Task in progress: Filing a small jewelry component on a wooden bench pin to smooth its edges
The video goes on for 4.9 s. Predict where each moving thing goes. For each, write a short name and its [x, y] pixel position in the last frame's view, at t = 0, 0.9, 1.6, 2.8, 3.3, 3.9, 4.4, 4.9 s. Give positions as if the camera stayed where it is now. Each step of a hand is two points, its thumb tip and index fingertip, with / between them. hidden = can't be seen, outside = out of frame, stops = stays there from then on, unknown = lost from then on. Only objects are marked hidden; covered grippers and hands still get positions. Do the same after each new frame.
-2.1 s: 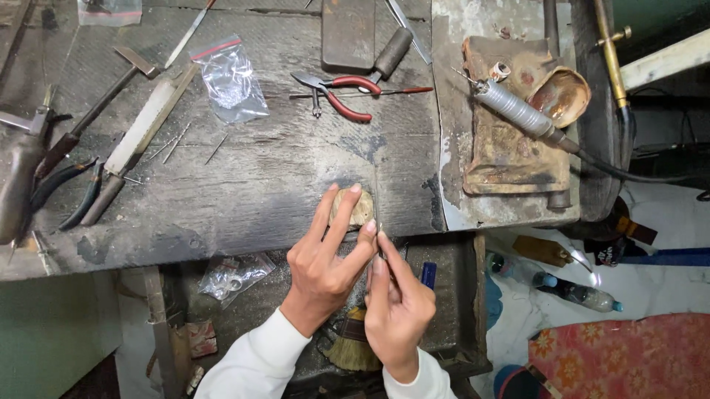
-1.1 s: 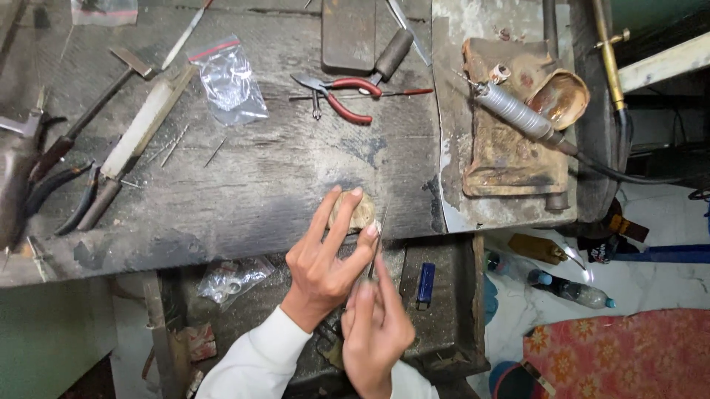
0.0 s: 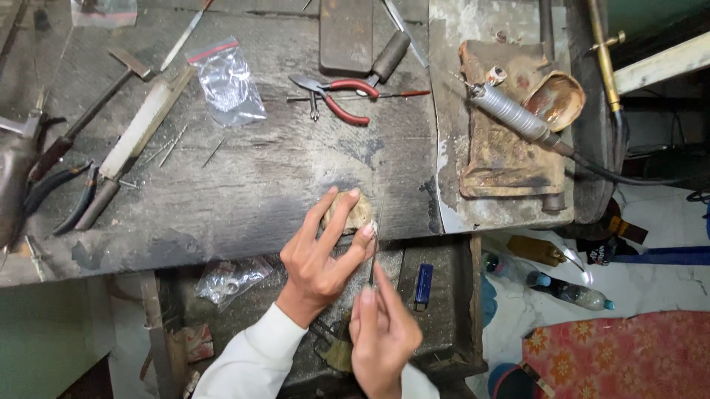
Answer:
thin metal needle file: [374, 257] [396, 225] [384, 225] [379, 204] [380, 220] [378, 235] [381, 201] [383, 232]
small silver jewelry piece: [372, 226] [363, 194] [372, 194] stops
left hand: [369, 230]/[360, 242] [367, 204]/[370, 188] [366, 195]/[380, 189] [370, 196]/[375, 200] [372, 200]/[380, 196] [375, 203]/[381, 198] [375, 200]/[377, 202] [376, 201]/[383, 198]
right hand: [368, 294]/[376, 266] [402, 268]/[402, 235] [391, 267]/[390, 241] [385, 246]/[383, 219] [381, 270]/[385, 239] [376, 280]/[385, 252] [389, 235]/[388, 211] [383, 283]/[388, 255]

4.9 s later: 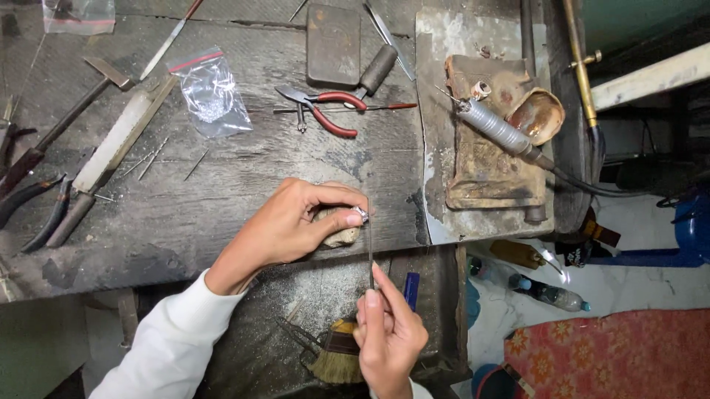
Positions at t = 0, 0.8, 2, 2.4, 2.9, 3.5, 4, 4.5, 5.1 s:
thin metal needle file: [371, 246] [374, 200] [379, 203] [354, 238] [365, 228] [367, 244] [372, 235] [372, 216] [372, 217]
right hand: [370, 298]/[375, 269] [361, 249]/[373, 218] [348, 248]/[355, 229] [317, 281]/[326, 267] [349, 279]/[358, 252] [361, 293]/[366, 260] [370, 287]/[376, 254] [376, 251]/[375, 220] [381, 261]/[378, 231]

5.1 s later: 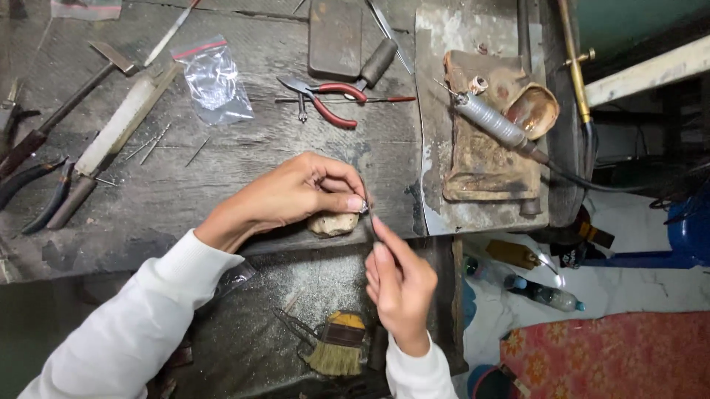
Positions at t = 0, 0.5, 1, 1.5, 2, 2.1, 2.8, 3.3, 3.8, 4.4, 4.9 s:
thin metal needle file: [369, 207] [371, 227] [369, 214] [368, 215] [363, 237] [372, 197] [373, 198] [367, 208] [358, 236] [358, 232] [372, 196]
right hand: [378, 251]/[375, 222] [380, 269]/[377, 238] [378, 263]/[376, 230] [371, 263]/[371, 231] [355, 281]/[364, 248] [363, 253]/[370, 222] [362, 241]/[371, 210] [353, 259]/[365, 228] [344, 277]/[357, 247] [343, 279]/[354, 247] [352, 246]/[368, 214]

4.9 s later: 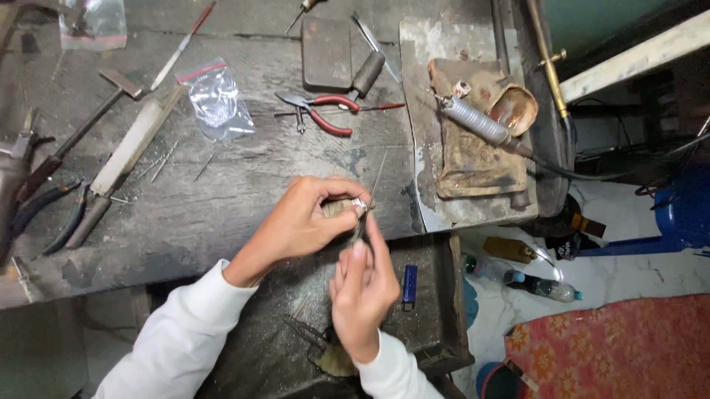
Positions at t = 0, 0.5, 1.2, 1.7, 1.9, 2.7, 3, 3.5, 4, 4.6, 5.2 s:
thin metal needle file: [371, 199] [366, 216] [370, 210] [375, 206] [349, 229] [353, 234] [357, 230] [368, 207] [372, 198] [368, 213] [370, 212]
right hand: [355, 248]/[367, 217] [346, 265]/[361, 235] [339, 253]/[347, 234] [343, 240]/[351, 222] [323, 262]/[330, 249] [328, 280]/[328, 264] [336, 278]/[336, 261] [352, 259]/[347, 258] [367, 242]/[353, 246] [372, 256]/[359, 256] [392, 246]/[378, 246]

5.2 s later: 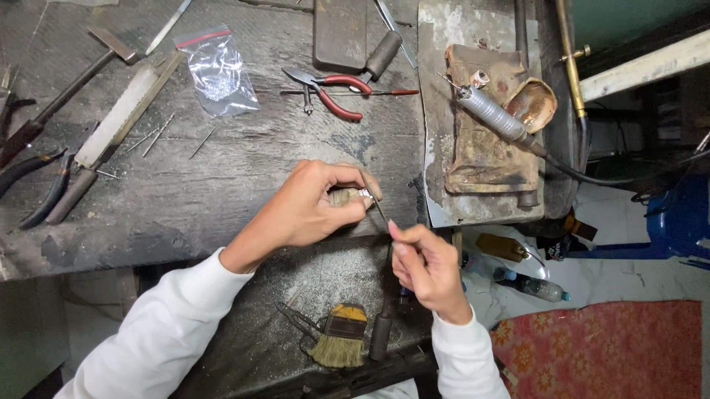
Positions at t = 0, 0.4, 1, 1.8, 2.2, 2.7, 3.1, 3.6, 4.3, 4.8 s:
thin metal needle file: [377, 205] [370, 194] [370, 193] [375, 208] [377, 211] [375, 193] [375, 209] [377, 181] [379, 200] [383, 183]
right hand: [398, 242]/[383, 241] [393, 223]/[378, 224] [390, 224]/[374, 227] [387, 251]/[379, 243] [390, 255]/[374, 249] [381, 233]/[367, 230] [375, 263]/[365, 257] [375, 222]/[371, 219] [367, 252]/[362, 256] [370, 228]/[366, 227]

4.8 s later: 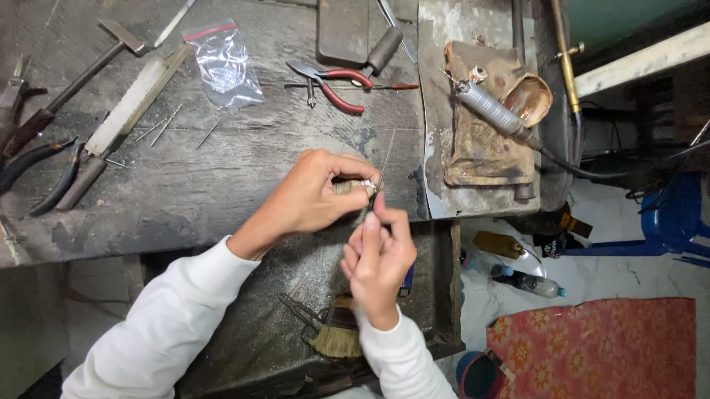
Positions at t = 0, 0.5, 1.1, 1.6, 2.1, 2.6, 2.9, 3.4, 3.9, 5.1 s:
thin metal needle file: [383, 174] [367, 211] [374, 196] [366, 202] [386, 197] [361, 215] [355, 218] [372, 182] [364, 212] [368, 200]
left hand: [363, 191]/[379, 186] [364, 192]/[379, 185] [364, 191]/[381, 185] [366, 191]/[380, 187] [356, 186]/[376, 178] [363, 178]/[373, 176] [365, 178]/[366, 181] stops
right hand: [370, 218]/[367, 218] [350, 253]/[346, 257] [346, 237]/[348, 235] [332, 235]/[335, 233] [364, 246]/[382, 212] [350, 267]/[356, 240] [334, 272]/[339, 246] [351, 239]/[350, 217] [362, 249]/[367, 221] [351, 248]/[365, 218]

